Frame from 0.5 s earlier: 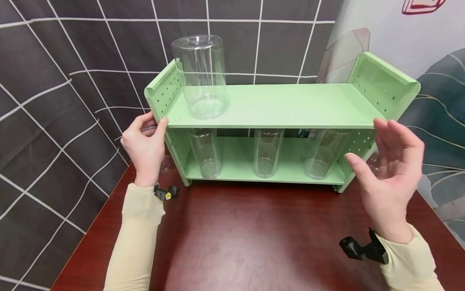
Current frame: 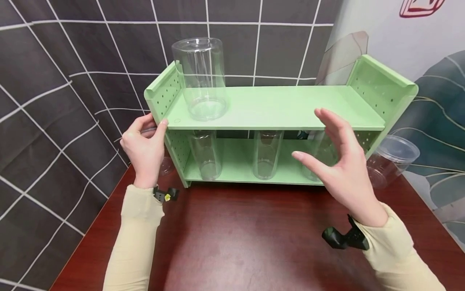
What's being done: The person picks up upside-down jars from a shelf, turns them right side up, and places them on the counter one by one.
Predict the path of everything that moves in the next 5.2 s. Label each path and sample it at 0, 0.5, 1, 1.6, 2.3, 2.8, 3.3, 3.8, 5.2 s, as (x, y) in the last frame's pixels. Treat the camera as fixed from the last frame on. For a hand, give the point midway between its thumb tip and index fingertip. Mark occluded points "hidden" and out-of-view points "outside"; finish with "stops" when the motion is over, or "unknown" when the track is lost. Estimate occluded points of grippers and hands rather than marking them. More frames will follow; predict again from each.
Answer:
wide clear plastic jar with lid: (203, 78) (203, 78) (203, 78) (202, 77) (202, 75) (211, 69) (220, 74) (235, 81) (251, 112)
right hand: (312, 133) (269, 107) (235, 87) (215, 91) (214, 94) (222, 87) (230, 94) (242, 101) (255, 139)

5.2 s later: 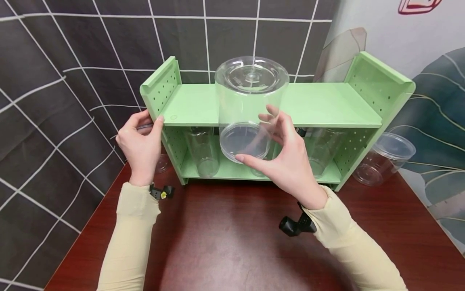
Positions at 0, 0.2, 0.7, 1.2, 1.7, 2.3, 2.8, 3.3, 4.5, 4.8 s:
wide clear plastic jar with lid: (248, 109) (249, 118) (246, 138) (238, 154) (238, 167) (235, 183) (238, 195) (241, 195) (205, 187) (197, 187)
left hand: (157, 111) (157, 111) (158, 111) (157, 111) (156, 119) (226, 177) (240, 195) (237, 194) (205, 191) (196, 192)
right hand: (253, 137) (255, 152) (253, 159) (256, 167) (257, 177) (256, 182) (256, 184) (251, 185) (318, 142) (359, 130)

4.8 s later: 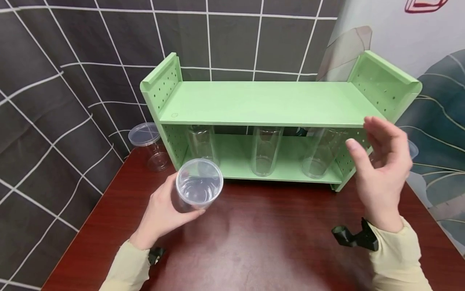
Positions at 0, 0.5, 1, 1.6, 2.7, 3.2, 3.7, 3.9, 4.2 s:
wide clear plastic jar with lid: (198, 187) (169, 183) (146, 173) stops
left hand: (196, 192) (168, 190) (147, 181) (140, 176) (136, 171) (130, 164) (168, 166) (190, 171) (238, 183)
right hand: (365, 131) (405, 121) (393, 118) stops

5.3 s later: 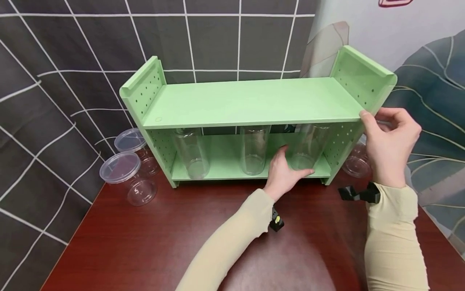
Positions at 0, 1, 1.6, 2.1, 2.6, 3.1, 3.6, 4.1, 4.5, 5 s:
tall clear plastic jar with lid: (309, 147) (311, 151) (283, 169) (282, 180) (273, 195) (267, 194) (263, 193) (279, 187) (288, 185) (302, 183)
left hand: (303, 156) (304, 167) (277, 184) (265, 189) (263, 192) (264, 193) (259, 191) (192, 161) (151, 138) (143, 115)
right hand: (372, 110) (372, 111) (371, 111) (371, 110) (377, 115) (276, 189) (270, 194) (283, 189) (292, 186) (306, 184)

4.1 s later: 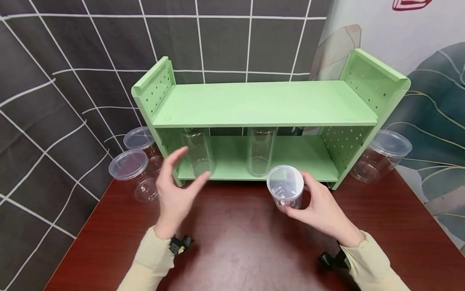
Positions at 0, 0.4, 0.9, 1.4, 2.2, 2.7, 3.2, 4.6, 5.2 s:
tall clear plastic jar with lid: (286, 189) (295, 187) (309, 186) (317, 187) stops
tall clear plastic jar with lid: (260, 150) (260, 150) (260, 150) (260, 150) (260, 150) (260, 150) (260, 150) (260, 165) (252, 180)
left hand: (200, 161) (160, 137) (153, 114) (154, 111) (153, 112) (152, 112) (152, 112) (153, 111) (147, 109)
right hand: (289, 192) (299, 189) (313, 187) (321, 184) (324, 185) (342, 170) (288, 177) (266, 182) (269, 198)

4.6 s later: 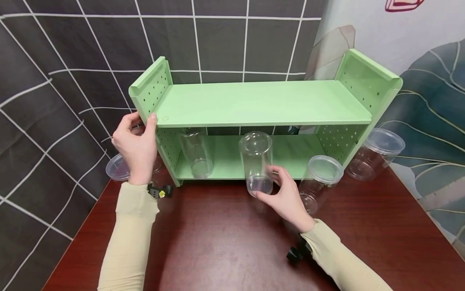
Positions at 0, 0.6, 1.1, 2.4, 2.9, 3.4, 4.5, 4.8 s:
tall clear plastic jar with lid: (257, 164) (249, 178) (241, 182) (243, 197) (237, 194) (234, 192) (255, 187) (257, 187)
left hand: (151, 111) (144, 109) (188, 150) (237, 195) (234, 197) (233, 197) (257, 193) (258, 191)
right hand: (263, 181) (267, 196) (262, 197) (284, 174) (377, 126) (377, 108) stops

